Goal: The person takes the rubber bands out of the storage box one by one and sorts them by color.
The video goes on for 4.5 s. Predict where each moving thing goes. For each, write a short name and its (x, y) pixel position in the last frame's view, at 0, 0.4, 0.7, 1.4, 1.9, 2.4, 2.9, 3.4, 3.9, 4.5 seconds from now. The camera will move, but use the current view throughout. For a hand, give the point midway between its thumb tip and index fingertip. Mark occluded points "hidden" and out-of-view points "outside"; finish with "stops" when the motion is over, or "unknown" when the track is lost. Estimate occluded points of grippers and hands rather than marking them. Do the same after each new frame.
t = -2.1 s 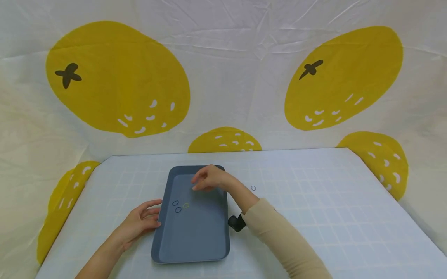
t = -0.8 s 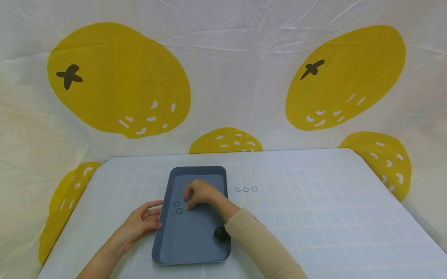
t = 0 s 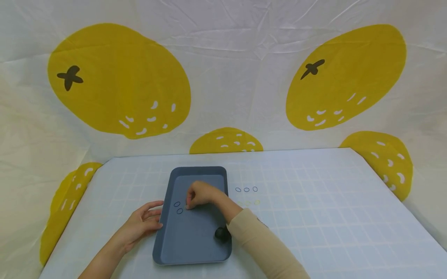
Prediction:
yellow rubber band: (187, 207) (186, 202) (185, 196) (187, 190) (193, 188) (206, 188) (216, 189) (228, 189) (239, 188) (249, 191)
right hand: (186, 209) (185, 202) (184, 198) (186, 191) (194, 188) (207, 188) (217, 189) (228, 189) (240, 189) (251, 190)

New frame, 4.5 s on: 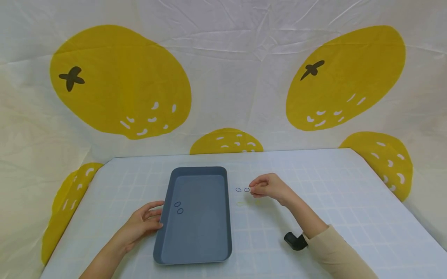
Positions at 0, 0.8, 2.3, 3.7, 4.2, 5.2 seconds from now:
yellow rubber band: (249, 191) (261, 196) (264, 201) stops
right hand: (251, 190) (262, 196) (264, 203) (250, 184) (238, 179) (201, 186)

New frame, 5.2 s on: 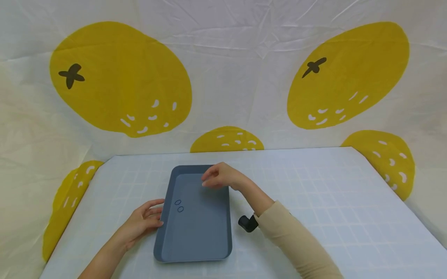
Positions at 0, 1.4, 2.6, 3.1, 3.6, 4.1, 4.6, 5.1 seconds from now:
blue rubber band: (180, 208) (180, 208) (182, 207) (183, 199) (207, 186) (238, 182) (255, 181) (264, 186)
right hand: (202, 184) (179, 211) (180, 209) (182, 199) (208, 188) (240, 183) (257, 182) (266, 186)

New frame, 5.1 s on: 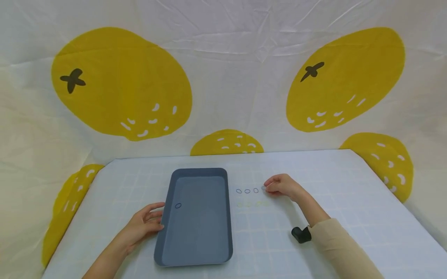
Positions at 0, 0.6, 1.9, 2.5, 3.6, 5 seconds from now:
right hand: (266, 188) (263, 190) (241, 174) (214, 177) (179, 204) (176, 198)

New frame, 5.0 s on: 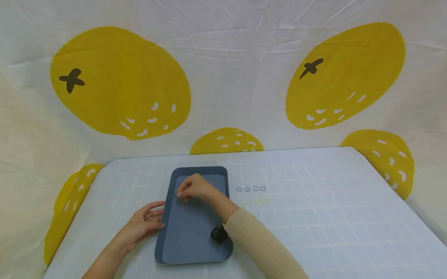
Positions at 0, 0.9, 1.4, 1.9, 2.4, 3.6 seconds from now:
blue rubber band: (177, 197) (194, 186) (216, 183) (250, 177) (265, 183) (270, 188)
right hand: (176, 197) (195, 186) (217, 183) (252, 177) (267, 183) (270, 189)

